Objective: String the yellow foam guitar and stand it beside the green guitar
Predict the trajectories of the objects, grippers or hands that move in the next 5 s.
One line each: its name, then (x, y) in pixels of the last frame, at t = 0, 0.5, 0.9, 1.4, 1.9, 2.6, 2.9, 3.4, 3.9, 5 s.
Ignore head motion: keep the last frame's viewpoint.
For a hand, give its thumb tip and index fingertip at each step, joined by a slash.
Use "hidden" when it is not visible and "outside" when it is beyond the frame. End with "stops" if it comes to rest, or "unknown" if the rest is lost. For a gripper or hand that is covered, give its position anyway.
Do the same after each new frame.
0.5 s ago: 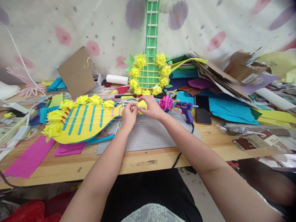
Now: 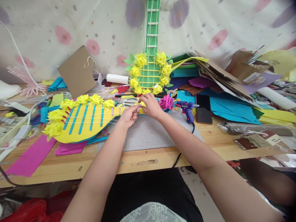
white string: (138, 109) (139, 109) (139, 109) (139, 110) (140, 108) (138, 105) (138, 106) (138, 103) (133, 105) (129, 109)
left hand: (141, 104)/(137, 108) (142, 105)/(139, 107) (142, 105)/(139, 107) (142, 105)/(138, 108) (139, 107)/(132, 107) (137, 104)/(129, 110) (135, 108)/(130, 110) (139, 102)/(139, 109) (135, 100)/(139, 107) (131, 96)/(130, 102)
right hand: (143, 106)/(139, 103) (142, 106)/(141, 107) (144, 106)/(140, 101) (148, 103)/(142, 99) (146, 104)/(148, 102) (139, 101)/(149, 103) (139, 104)/(145, 104) (136, 95)/(141, 103) (129, 97)/(134, 103) (131, 102)/(131, 103)

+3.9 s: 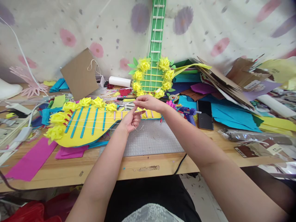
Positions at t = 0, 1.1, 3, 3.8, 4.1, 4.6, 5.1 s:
white-handled scissors: (128, 104) (128, 103) (145, 110) (139, 97) (146, 89) (146, 88) (143, 89)
white string: (136, 110) (132, 114) (132, 114) (131, 112) (133, 109) (138, 108) (146, 114)
left hand: (138, 105)/(142, 111) (135, 101)/(133, 107) (134, 106)/(135, 107) (134, 105)/(130, 109) (135, 105)/(135, 107) (139, 107)/(137, 109) (150, 112)/(147, 114)
right hand: (133, 102)/(137, 108) (133, 106)/(133, 106) (140, 110)/(149, 117) (133, 109)/(139, 104) (140, 100)/(145, 98) (139, 99)/(144, 97) (137, 100)/(142, 97)

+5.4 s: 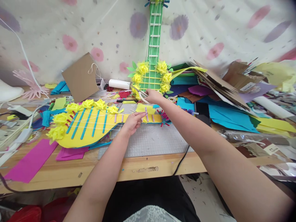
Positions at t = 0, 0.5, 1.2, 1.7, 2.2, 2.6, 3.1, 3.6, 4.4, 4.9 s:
white-handled scissors: (140, 94) (132, 101) stops
white string: (145, 114) (146, 113) (147, 111) (145, 107) (145, 106) (148, 104) (150, 104) (150, 107) (150, 112) (152, 113)
left hand: (148, 114)/(147, 114) (149, 114)/(148, 114) (160, 132)/(162, 126) (134, 112)/(135, 113) (140, 110)/(141, 109) (149, 103)/(149, 101) (150, 105)/(150, 104) (153, 108)/(153, 105) (150, 112)/(150, 109) (153, 109)/(153, 106)
right hand: (140, 100)/(145, 96) (137, 100)/(135, 96) (149, 98)/(148, 99) (147, 100)/(149, 100) (147, 100)/(149, 99) (150, 102)/(150, 102) (153, 104)/(151, 100) (155, 107)/(151, 103) (156, 114)/(153, 112) (157, 112)/(153, 110)

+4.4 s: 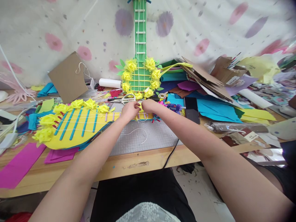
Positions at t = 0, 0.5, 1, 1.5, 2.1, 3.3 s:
white string: (141, 109) (142, 110) (140, 109) (140, 108) (142, 111) (148, 113)
left hand: (141, 109)/(140, 106) (142, 106)/(142, 103) (139, 101)/(137, 99) (139, 103)/(137, 101) (140, 108)/(140, 105) (144, 106)/(144, 105)
right hand: (146, 111)/(144, 110) (147, 109)/(143, 107) (146, 113)/(143, 112) (149, 111)/(145, 109) (151, 111)/(147, 113) (156, 119)/(152, 121)

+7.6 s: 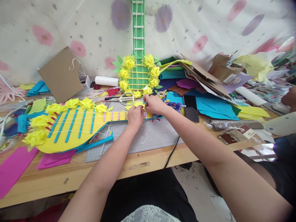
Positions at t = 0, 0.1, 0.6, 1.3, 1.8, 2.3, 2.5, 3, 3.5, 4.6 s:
right hand: (147, 105)/(144, 102) (148, 105)/(144, 101) (147, 108)/(146, 108) (146, 109)/(146, 109) (146, 108)/(146, 110) (146, 109)/(146, 109) (146, 108)/(146, 109) (147, 109)/(147, 108) (148, 107)/(147, 108) (147, 114)/(146, 106)

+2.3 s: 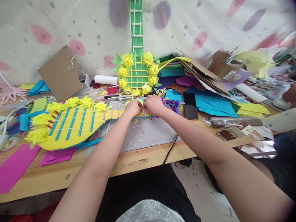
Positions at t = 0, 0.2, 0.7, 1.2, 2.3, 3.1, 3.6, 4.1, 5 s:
blue hot glue gun: (175, 105) (175, 105) (175, 105) (175, 105) (175, 105) (175, 105) (175, 105) (179, 103) (192, 88)
right hand: (145, 107)/(145, 107) (145, 106)/(145, 107) (146, 107)/(146, 106) (147, 105)/(146, 106) (146, 112)/(145, 104) (147, 113)/(145, 106) (187, 95)/(187, 91) (172, 108)/(175, 110) (183, 93)/(185, 94)

